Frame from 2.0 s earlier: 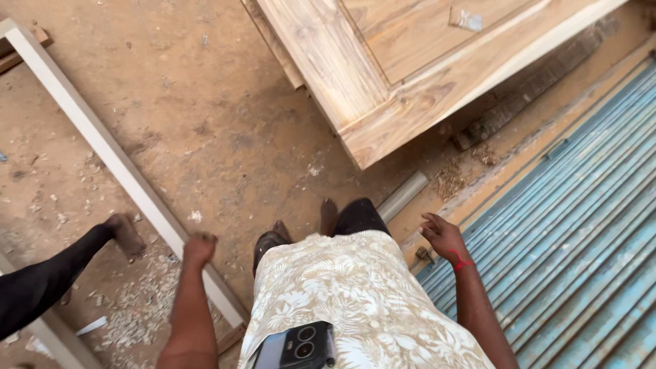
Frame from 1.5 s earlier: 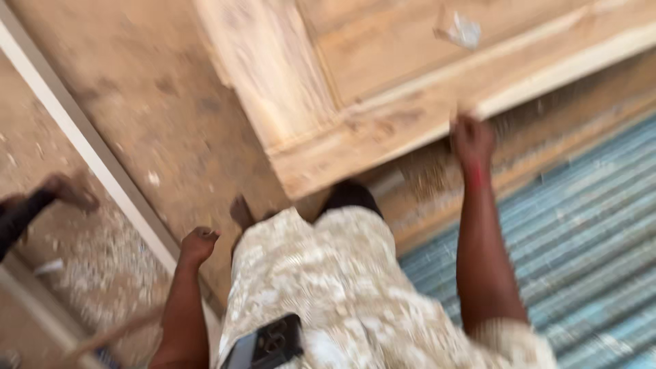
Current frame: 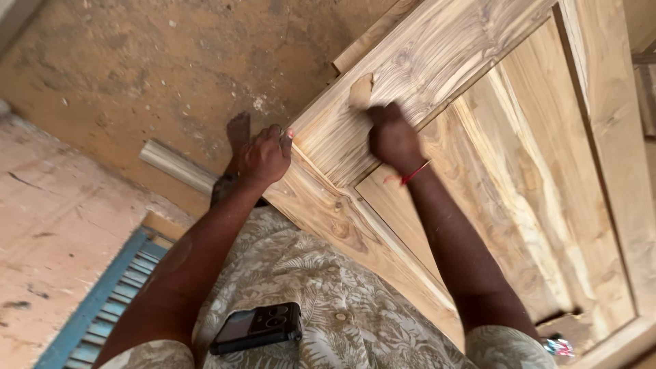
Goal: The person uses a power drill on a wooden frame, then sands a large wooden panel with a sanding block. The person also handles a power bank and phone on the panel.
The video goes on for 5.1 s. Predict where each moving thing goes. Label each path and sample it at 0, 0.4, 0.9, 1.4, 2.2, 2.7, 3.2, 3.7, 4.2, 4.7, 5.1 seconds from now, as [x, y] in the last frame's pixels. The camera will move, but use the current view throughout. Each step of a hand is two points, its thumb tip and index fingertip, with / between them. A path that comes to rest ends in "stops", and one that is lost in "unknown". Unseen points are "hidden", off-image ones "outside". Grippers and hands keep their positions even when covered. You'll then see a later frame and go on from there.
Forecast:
small metal putty scraper: [369, 111] [352, 108] [357, 113] [395, 73] [375, 74] [341, 116] [326, 133] [356, 92] [336, 128] [305, 144] [355, 91]
left hand: [291, 132]/[279, 132] [291, 133]/[280, 133] [292, 133]/[280, 136] [291, 133]/[279, 133] [292, 136]/[282, 138] [283, 128]/[282, 131] [224, 138]/[225, 140] [211, 151]/[207, 153] [200, 154]/[191, 156] [185, 155]/[178, 157] [180, 155]/[176, 154]
right hand: [378, 130]/[365, 111] [356, 128]/[346, 110] [368, 128]/[352, 111] [415, 84]/[391, 75] [379, 91]/[370, 74] [357, 132]/[335, 116] [339, 142]/[318, 126] [366, 104]/[351, 93] [340, 137]/[329, 123] [317, 161]/[304, 144] [361, 103]/[349, 84]

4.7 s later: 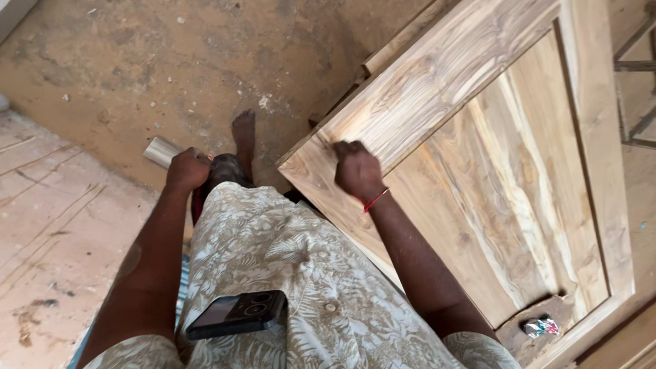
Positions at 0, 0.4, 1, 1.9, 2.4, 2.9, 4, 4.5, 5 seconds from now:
small metal putty scraper: [337, 148] [384, 101] [401, 95] [404, 88] [408, 95] [369, 195] [411, 276] [408, 284] [411, 295]
left hand: [210, 157]/[201, 159] [205, 157]/[199, 156] [208, 148]/[199, 149] [210, 150]/[207, 150] [201, 145]/[194, 145] [214, 123]/[205, 120] [245, 183]/[240, 181] [243, 160]/[236, 156] [248, 142]/[237, 140]
right hand: [348, 163]/[336, 148] [389, 111]/[379, 95] [412, 109]/[398, 91] [414, 102]/[399, 83] [419, 114]/[406, 94] [371, 211]/[366, 192] [409, 281]/[413, 270] [407, 287]/[411, 277] [408, 301]/[415, 289]

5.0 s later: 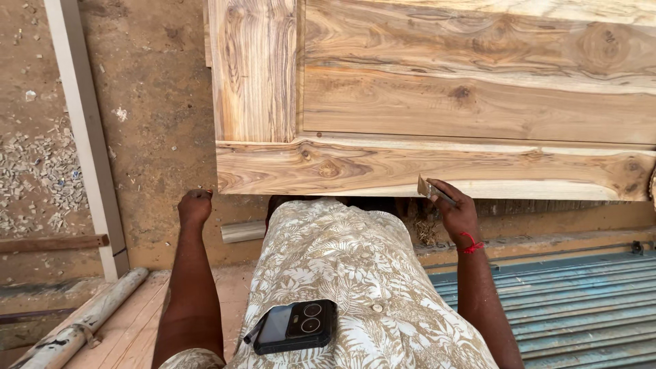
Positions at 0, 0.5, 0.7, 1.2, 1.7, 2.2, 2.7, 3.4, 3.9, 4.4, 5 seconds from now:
small metal putty scraper: [430, 190] [443, 160] [448, 136] [409, 4] outside outside outside outside outside outside outside
left hand: [210, 190]/[207, 195] [191, 186]/[188, 188] [222, 131]/[207, 119] [308, 39]/[288, 17] stops
right hand: [431, 198]/[431, 181] [447, 168]/[445, 152] [456, 142]/[451, 127] [418, 14]/outside outside outside outside outside outside outside outside

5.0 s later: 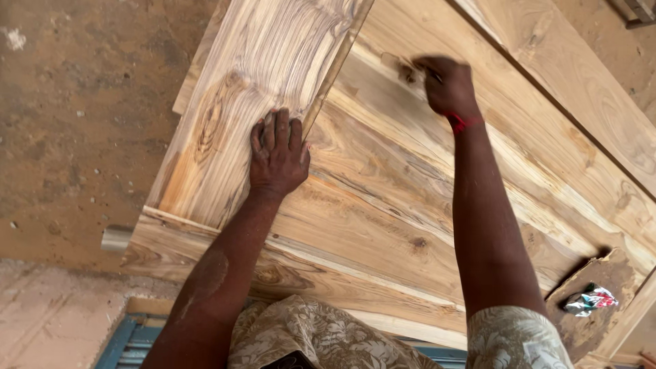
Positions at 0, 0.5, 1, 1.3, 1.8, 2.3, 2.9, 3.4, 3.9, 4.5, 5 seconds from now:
small metal putty scraper: [414, 70] [413, 80] [445, 103] [434, 115] [435, 101] [452, 118] [449, 135] [466, 112] [434, 103] [486, 143] [443, 115]
right hand: [430, 71]/[415, 60] [435, 75]/[406, 82] [465, 106]/[446, 99] [448, 125]/[431, 114] [451, 99]/[432, 91] [482, 127]/[447, 118] [464, 144]/[446, 134] [467, 129]/[452, 118] [463, 113]/[435, 102] [493, 149]/[484, 140] [471, 122]/[440, 113]

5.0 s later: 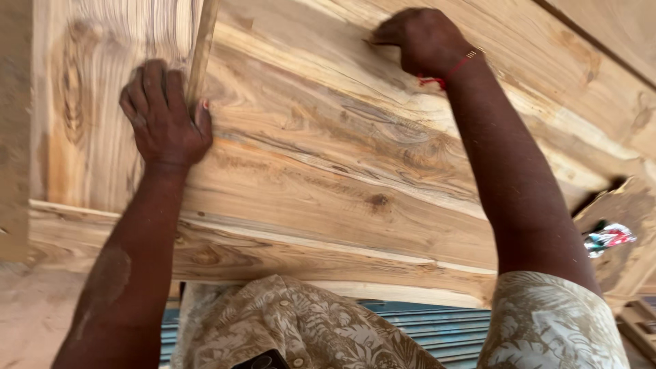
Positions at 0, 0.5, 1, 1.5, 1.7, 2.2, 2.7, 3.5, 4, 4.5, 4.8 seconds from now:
small metal putty scraper: [378, 39] [434, 64] [424, 57] [476, 118] [470, 89] [419, 78] [396, 82] [483, 112] [455, 86] [476, 206] [477, 254]
left hand: [200, 106]/[176, 83] [200, 106]/[174, 78] [194, 113]/[174, 89] [187, 113]/[172, 89] [189, 115]/[172, 91] [195, 110]/[175, 84] [198, 108]/[176, 83] [196, 109]/[175, 84] [202, 106]/[177, 83] [204, 97]/[180, 75] [443, 266]/[448, 259]
right hand: [415, 41]/[374, 37] [463, 75]/[426, 69] [454, 69]/[421, 61] [502, 127]/[468, 115] [483, 93]/[469, 84] [431, 92]/[419, 78] [412, 99]/[395, 82] [510, 119]/[473, 115] [473, 99]/[465, 71] [489, 218]/[485, 209] [493, 269]/[492, 254]

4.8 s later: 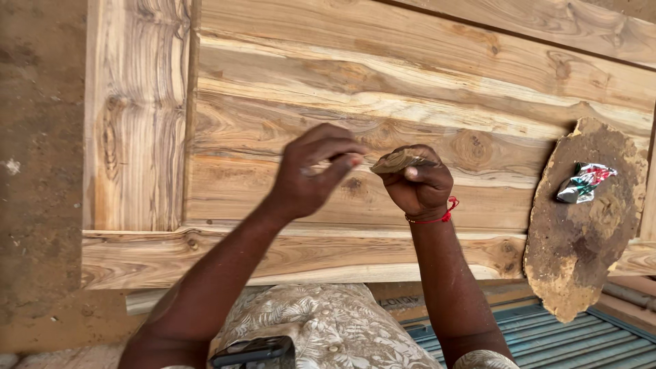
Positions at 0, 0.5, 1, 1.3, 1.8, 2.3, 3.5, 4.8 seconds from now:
small metal putty scraper: [397, 162] [403, 205] [404, 213] [417, 207] [414, 199] [406, 197] [419, 211] [402, 134]
left hand: [356, 160]/[360, 156] [382, 212]/[379, 207] [368, 229]/[367, 228] [312, 208]/[314, 206] [172, 214]/[172, 213] outside [162, 205]/[158, 195] [284, 131]/[262, 114]
right hand: [413, 171]/[405, 156] [417, 214]/[404, 196] [422, 225]/[412, 203] [432, 216]/[422, 194] [427, 206]/[419, 189] [418, 203]/[410, 187] [430, 218]/[424, 202] [411, 136]/[404, 127]

